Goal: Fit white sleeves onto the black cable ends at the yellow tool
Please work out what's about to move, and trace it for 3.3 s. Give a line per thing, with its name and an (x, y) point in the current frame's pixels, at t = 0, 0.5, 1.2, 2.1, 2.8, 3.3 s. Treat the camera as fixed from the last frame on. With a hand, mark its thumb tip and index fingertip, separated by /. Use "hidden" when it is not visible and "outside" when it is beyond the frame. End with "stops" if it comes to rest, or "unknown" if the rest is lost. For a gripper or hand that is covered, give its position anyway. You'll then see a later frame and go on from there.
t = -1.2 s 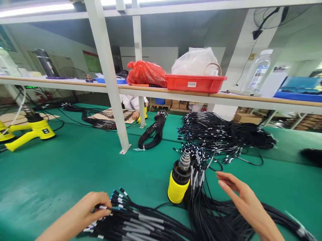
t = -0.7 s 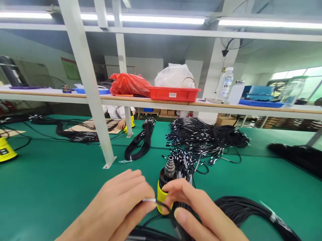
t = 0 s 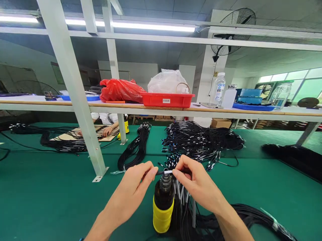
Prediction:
left hand: (158, 167)/(149, 184) (159, 164)/(154, 175) (157, 162)/(151, 177) (157, 161)/(153, 175) (158, 165)/(155, 174) (157, 164)/(154, 171)
right hand: (174, 170)/(180, 177) (173, 167)/(178, 173) (175, 167)/(174, 176) stops

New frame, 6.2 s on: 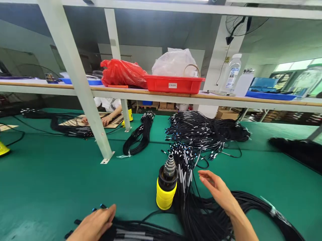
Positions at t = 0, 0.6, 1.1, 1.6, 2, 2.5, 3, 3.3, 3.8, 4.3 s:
black cable with white sleeve: hidden hidden hidden (176, 181) (176, 161) (173, 155) stops
left hand: (109, 220)/(111, 223) outside unknown
right hand: (200, 177)/(197, 173) (199, 177)/(196, 173) (207, 175)/(203, 171) (181, 191)/(173, 180) (182, 159)/(185, 167) (178, 155)/(182, 160) (178, 154)/(179, 158) (180, 154)/(178, 161) stops

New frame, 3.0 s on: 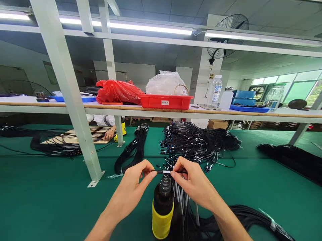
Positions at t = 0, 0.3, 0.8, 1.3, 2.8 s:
left hand: (157, 169)/(153, 178) (157, 167)/(153, 183) (158, 169)/(156, 177) (158, 168)/(154, 179) (155, 165)/(146, 184)
right hand: (174, 172)/(175, 176) (176, 171)/(174, 179) (175, 171)/(172, 177) (175, 171)/(173, 178) (174, 171)/(175, 189)

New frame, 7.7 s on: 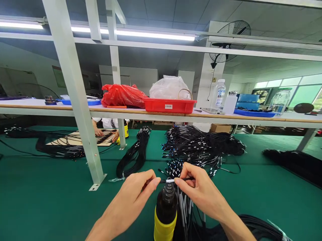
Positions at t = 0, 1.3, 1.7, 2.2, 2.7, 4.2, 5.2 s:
left hand: (160, 178)/(149, 194) (162, 175)/(157, 184) (159, 172)/(155, 189) (162, 173)/(159, 183) (160, 173)/(155, 186) (158, 171)/(151, 189) outside
right hand: (176, 177)/(184, 184) (177, 175)/(182, 183) (179, 175)/(180, 185) (180, 175)/(178, 185) (179, 176)/(178, 183) (178, 178)/(182, 194) (195, 195)/(193, 190)

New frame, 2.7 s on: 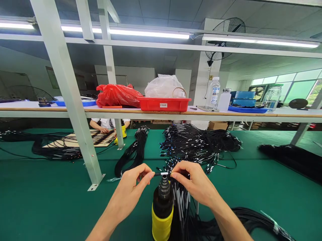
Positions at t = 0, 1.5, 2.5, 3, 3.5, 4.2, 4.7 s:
left hand: (155, 170)/(151, 182) (152, 168)/(146, 185) outside unknown
right hand: (173, 173)/(172, 180) (172, 175)/(176, 190) (191, 191)/(189, 186) (199, 185)/(195, 181) (181, 207)/(172, 190) (172, 179)/(179, 185) (170, 174)/(179, 179)

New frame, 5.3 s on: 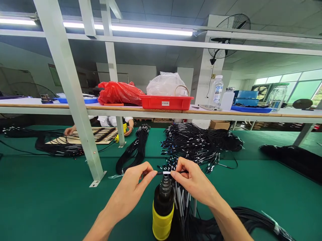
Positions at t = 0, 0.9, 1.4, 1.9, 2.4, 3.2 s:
left hand: (157, 170)/(151, 183) (157, 171)/(155, 180) (158, 169)/(154, 182) (156, 171)/(156, 174) (156, 170)/(152, 181) (158, 168)/(154, 177)
right hand: (173, 172)/(180, 176) (174, 172)/(174, 179) (174, 172)/(175, 181) (174, 173)/(175, 179) (173, 171)/(176, 182) (174, 172)/(172, 179)

